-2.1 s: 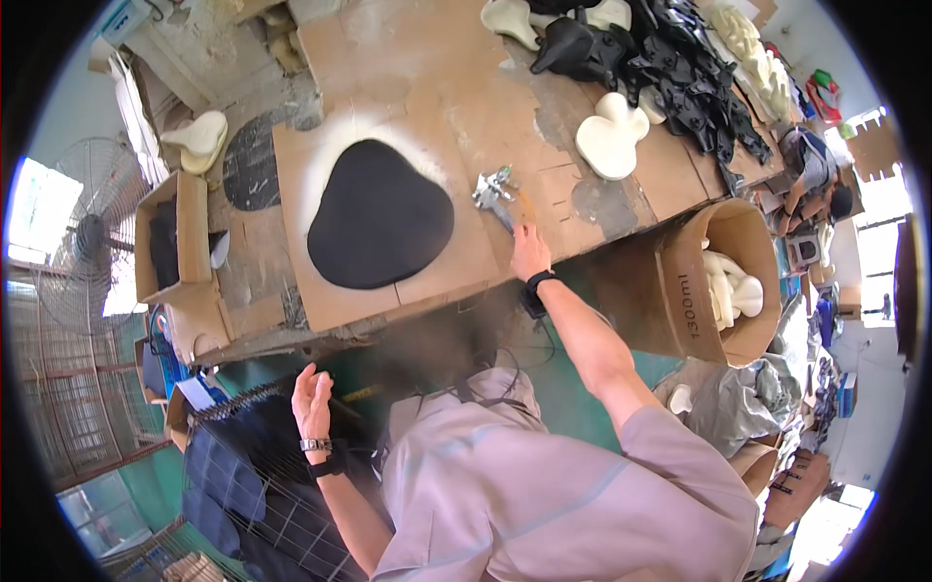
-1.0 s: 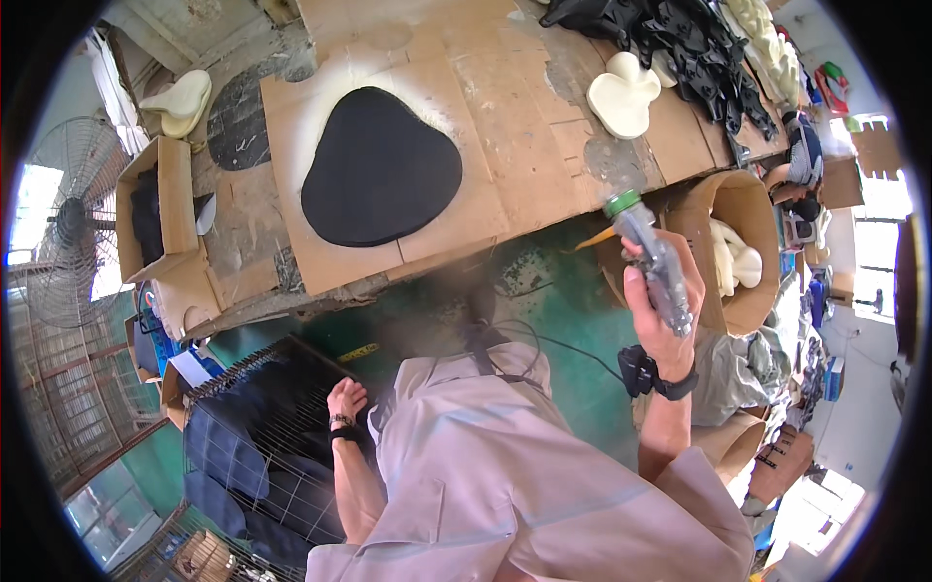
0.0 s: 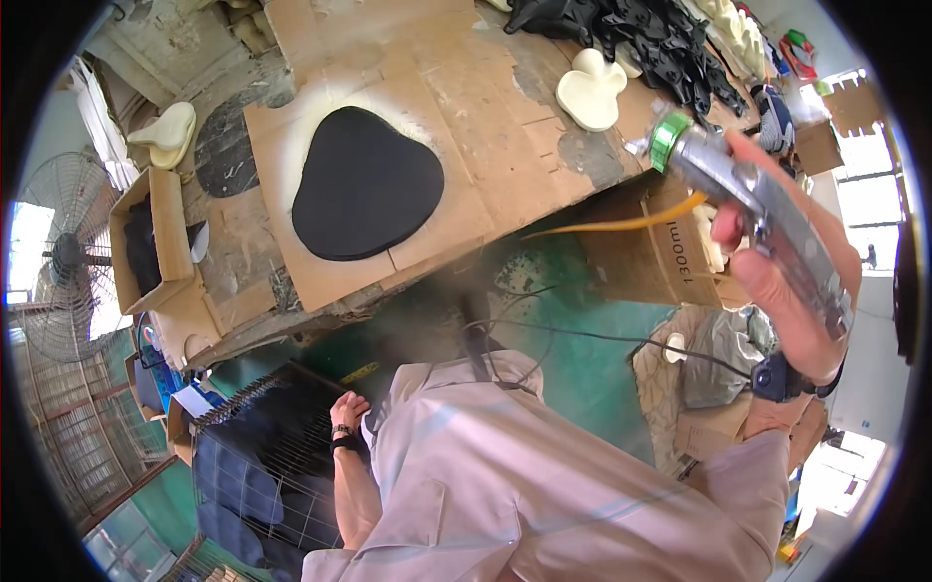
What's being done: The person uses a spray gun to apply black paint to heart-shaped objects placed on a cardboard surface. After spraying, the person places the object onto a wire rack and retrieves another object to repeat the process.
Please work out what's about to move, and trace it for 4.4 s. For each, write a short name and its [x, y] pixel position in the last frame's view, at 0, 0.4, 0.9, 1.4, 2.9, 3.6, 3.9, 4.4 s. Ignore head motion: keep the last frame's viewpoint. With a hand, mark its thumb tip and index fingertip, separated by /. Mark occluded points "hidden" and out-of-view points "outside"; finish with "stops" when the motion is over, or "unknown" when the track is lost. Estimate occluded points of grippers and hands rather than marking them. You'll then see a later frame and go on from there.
silver spray gun with green collar: [750, 204] [605, 253] [591, 258] [595, 257] [588, 298] [545, 326] [549, 343] [616, 286]
left hand: [351, 392]/[352, 391] [371, 366]/[373, 362] [471, 355]/[486, 345] [445, 368]/[448, 364] [372, 403]/[371, 397] [366, 388]/[365, 382] stops
right hand: [738, 258]/[734, 138] [603, 283]/[601, 214] [588, 286]/[590, 228] [587, 285]/[596, 231] [592, 325]/[586, 260] [577, 356]/[543, 285] [597, 379]/[541, 308] [616, 319]/[612, 262]

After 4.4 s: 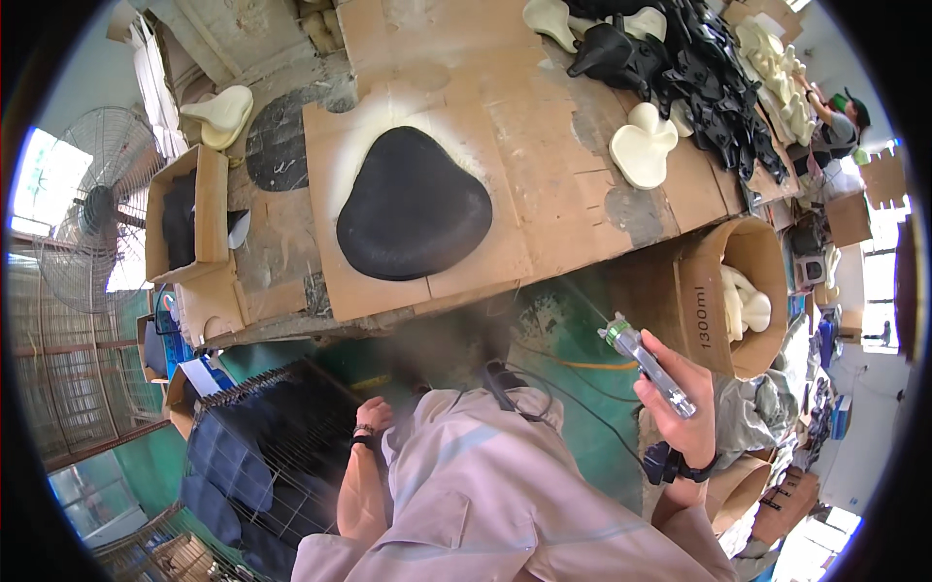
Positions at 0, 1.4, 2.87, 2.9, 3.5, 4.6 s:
silver spray gun with green collar: [647, 364] [609, 405] [619, 430] [625, 429] [625, 439] [607, 390]
black heart-shaped seat cover: [412, 207] [412, 207] [412, 207] [412, 207] [412, 206] [297, 140]
left hand: [384, 403]/[382, 396] [383, 404]/[385, 395] [369, 266]/[356, 257] [370, 266]/[356, 257] [370, 265]/[357, 256] [240, 213]/[235, 184]
right hand: [639, 388]/[646, 337] [612, 418]/[611, 365] [604, 460]/[614, 412] [607, 458]/[620, 409] [617, 460]/[626, 415] [602, 410]/[606, 366]

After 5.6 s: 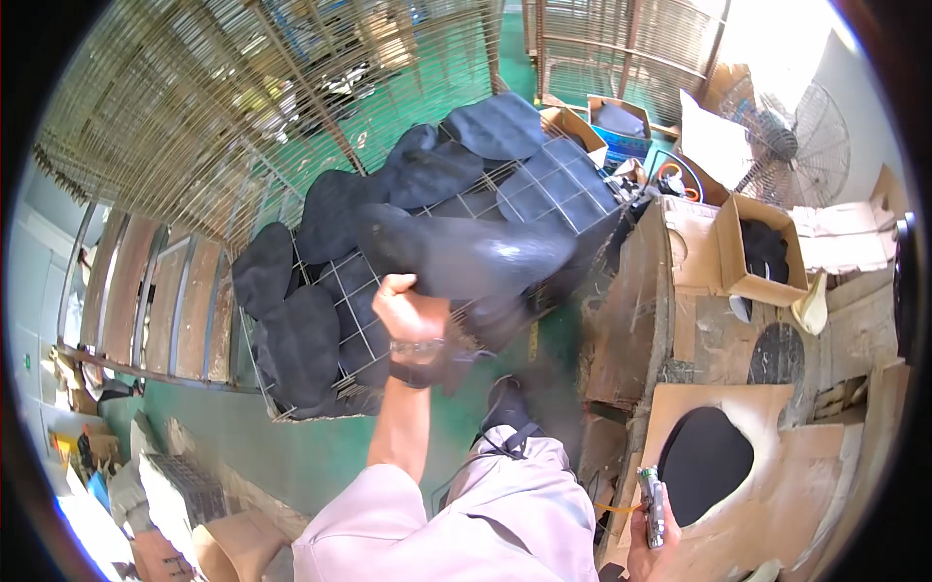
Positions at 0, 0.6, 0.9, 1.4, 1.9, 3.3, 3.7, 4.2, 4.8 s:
silver spray gun with green collar: [652, 503] [632, 487] [634, 519] [633, 575] [643, 563] [653, 565] [653, 568] [625, 559] [613, 555]
black heart-shaped seat cover: [466, 255] [378, 294] stops
left hand: [402, 280]/[411, 245] [375, 358]/[351, 364] [523, 360]/[525, 346] [523, 352]/[524, 349] [541, 348]/[543, 348] [537, 354]/[537, 350] [549, 351]/[550, 350] [543, 353]/[543, 354] [614, 361]/[620, 361]
right hand: [640, 519]/[656, 489] [621, 498]/[639, 470] [618, 529]/[647, 506] [617, 568]/[650, 574] [627, 559]/[663, 561] [637, 562]/[674, 564] [635, 563]/[675, 565] [608, 564]/[652, 557] [595, 554]/[633, 559]

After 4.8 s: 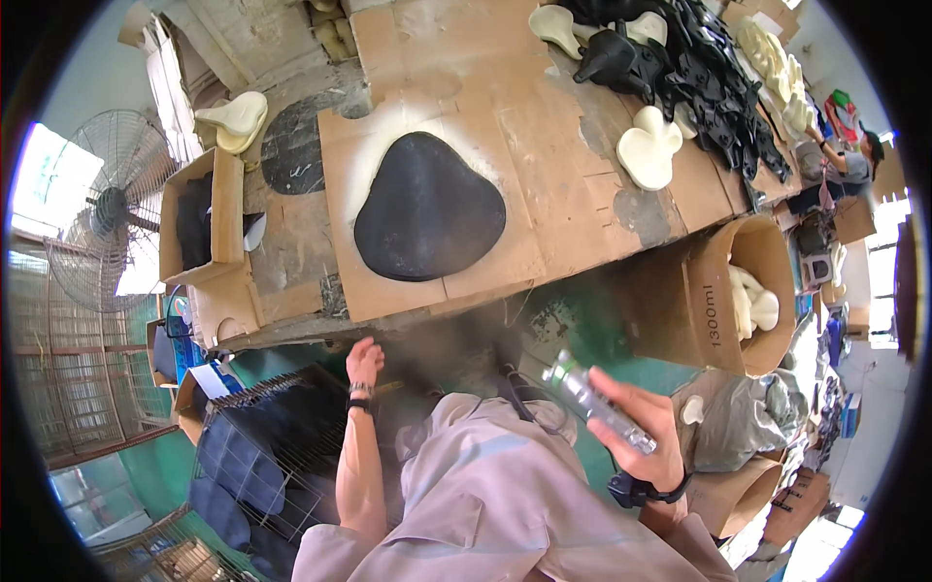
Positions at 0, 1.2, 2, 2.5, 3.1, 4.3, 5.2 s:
silver spray gun with green collar: [599, 403] [625, 365] [477, 368] [436, 410] [466, 429] [573, 367] [601, 358]
black heart-shaped seat cover: [428, 211] [387, 143] [242, 514] [317, 544] [310, 562] [287, 530] [287, 530]
left hand: [374, 348]/[372, 338] [304, 181]/[310, 155] [249, 554]/[231, 543] [356, 516]/[352, 510] [334, 527]/[321, 527] [404, 431]/[403, 427] [398, 421]/[397, 415]
right hand: [599, 425]/[603, 372] [619, 387]/[623, 340] [492, 384]/[455, 354] [454, 426]/[422, 398] [479, 447]/[447, 415] [567, 390]/[561, 334] [607, 382]/[600, 322]

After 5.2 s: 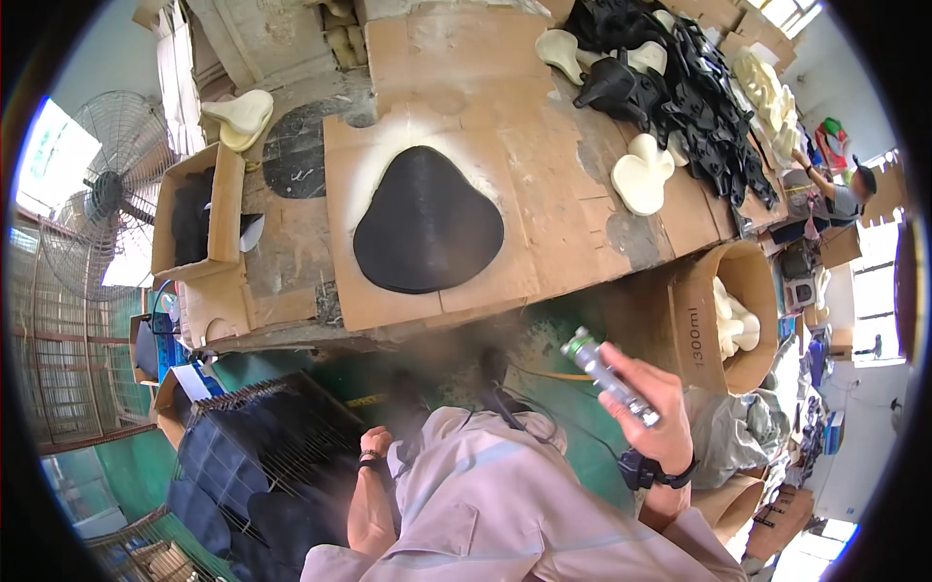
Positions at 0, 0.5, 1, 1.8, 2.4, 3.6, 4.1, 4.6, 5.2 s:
silver spray gun with green collar: [609, 377] [570, 373] [611, 358] [603, 396] [589, 422] [614, 402] [575, 413] [494, 422] [465, 434]
black heart-shaped seat cover: [428, 224] [428, 224] [428, 224] [428, 224] [428, 224] [425, 196] [244, 376] [162, 438] [268, 565]
left hand: [387, 431]/[387, 426] [372, 417]/[378, 417] [389, 434]/[388, 428] [385, 421]/[387, 415] [373, 384]/[370, 375] [365, 201]/[368, 190] [211, 417]/[195, 391] [156, 498]/[141, 477] [236, 556]/[241, 562]
right hand: [611, 399]/[610, 346] [570, 397]/[566, 341] [606, 378]/[611, 324] [621, 422]/[608, 365] [598, 435]/[596, 386] [608, 419]/[614, 378] [574, 430]/[564, 393] [502, 438]/[476, 405] [481, 450]/[452, 424]

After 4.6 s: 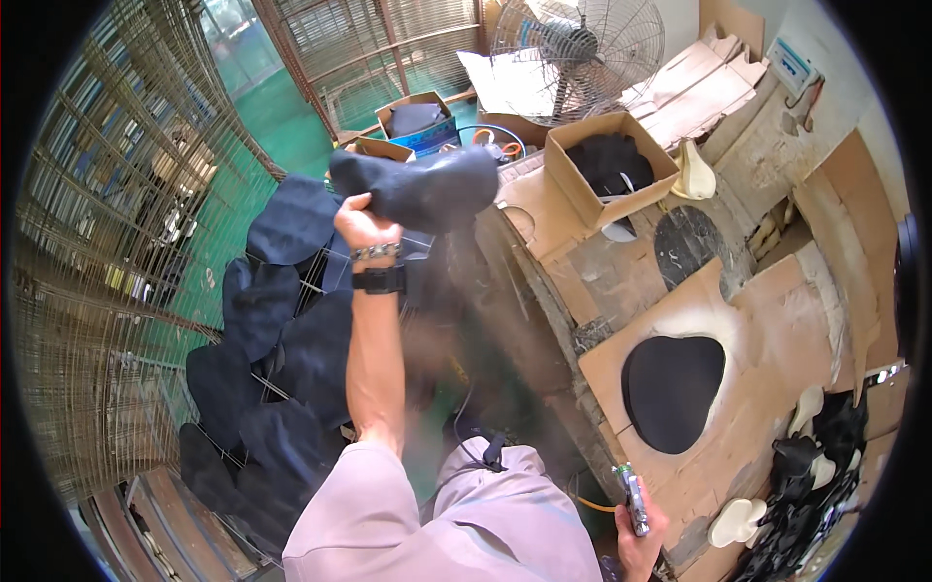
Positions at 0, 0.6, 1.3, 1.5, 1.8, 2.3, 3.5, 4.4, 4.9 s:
silver spray gun with green collar: [633, 498] [613, 485] [589, 471] [583, 468] [570, 460] [546, 476] [575, 477] outside outside
black heart-shaped seat cover: [418, 186] [279, 305] [259, 310] [259, 310] [259, 310] [259, 310] [259, 310] hidden hidden
wire grid rack shelf: hidden hidden [66, 271] [66, 277] [100, 354] [232, 451] [486, 410] stops
left hand: [362, 192]/[371, 168] [294, 279]/[281, 281] [60, 190]/[56, 189] [64, 200]/[61, 198] [128, 266]/[112, 260] [408, 403]/[384, 392] [474, 415]/[473, 404] [475, 395]/[478, 390] [463, 412]/[464, 407]
right hand: [623, 508]/[639, 482] [607, 500]/[613, 473] [580, 467]/[568, 434] [574, 468]/[563, 436] [572, 479]/[567, 447] [549, 487]/[533, 463] [565, 490]/[560, 461] outside/[667, 572] outside/[668, 573]

